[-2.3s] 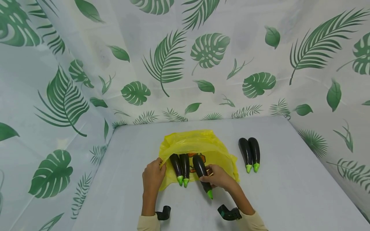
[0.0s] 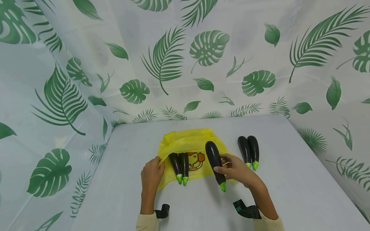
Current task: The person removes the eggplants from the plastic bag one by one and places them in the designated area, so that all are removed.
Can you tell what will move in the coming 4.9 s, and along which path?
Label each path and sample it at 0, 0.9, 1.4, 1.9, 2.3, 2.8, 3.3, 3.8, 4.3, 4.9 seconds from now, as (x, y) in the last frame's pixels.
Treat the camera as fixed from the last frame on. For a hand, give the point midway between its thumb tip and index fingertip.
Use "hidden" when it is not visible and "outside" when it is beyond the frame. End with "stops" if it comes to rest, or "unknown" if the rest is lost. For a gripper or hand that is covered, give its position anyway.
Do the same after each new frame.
dark purple eggplant with green stem: (216, 164) (248, 154) (261, 153) (267, 154) (267, 153) (264, 153) stops
right hand: (222, 162) (254, 153) (268, 152) (275, 154) (274, 153) (273, 153) (271, 152) (273, 152) (274, 152) (273, 146)

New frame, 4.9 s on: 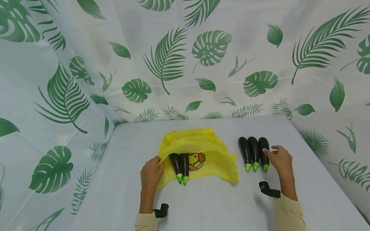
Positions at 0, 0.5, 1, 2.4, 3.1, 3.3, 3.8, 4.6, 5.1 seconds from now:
right hand: (274, 148) (256, 136) (221, 155) (201, 162) (197, 162) (195, 162) stops

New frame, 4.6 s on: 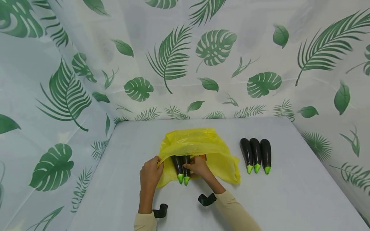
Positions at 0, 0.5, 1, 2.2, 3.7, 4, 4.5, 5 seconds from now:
dark purple eggplant with green stem: (186, 167) (187, 168) (189, 169) (191, 173) (208, 170) (220, 163) (250, 151) (272, 150)
right hand: (193, 164) (195, 163) (196, 163) (197, 171) (215, 167) (228, 160) (259, 151) (280, 152)

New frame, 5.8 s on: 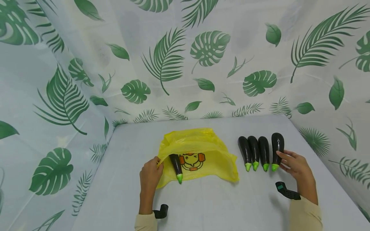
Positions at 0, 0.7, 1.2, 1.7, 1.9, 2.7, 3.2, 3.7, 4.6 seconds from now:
right hand: (285, 151) (284, 153) (283, 154) (282, 153) (282, 153) (283, 154) (280, 150) (259, 144) (213, 174)

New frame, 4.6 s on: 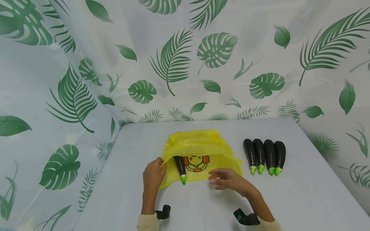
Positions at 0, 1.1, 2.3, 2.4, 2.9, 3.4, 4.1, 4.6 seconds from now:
dark purple eggplant with green stem: (181, 167) (181, 167) (180, 168) (180, 168) (181, 169) (183, 175) (190, 181) (202, 170)
right hand: (217, 176) (192, 164) (186, 168) (186, 168) (187, 169) (190, 175) (197, 180) (210, 169)

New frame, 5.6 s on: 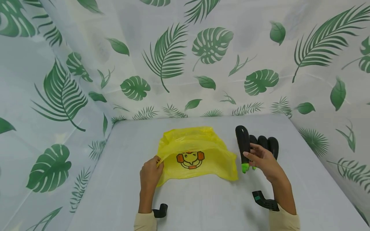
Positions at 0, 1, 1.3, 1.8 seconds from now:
dark purple eggplant with green stem: (244, 147) (280, 148) (283, 151) (283, 153)
right hand: (252, 148) (287, 151) (291, 155) (289, 157)

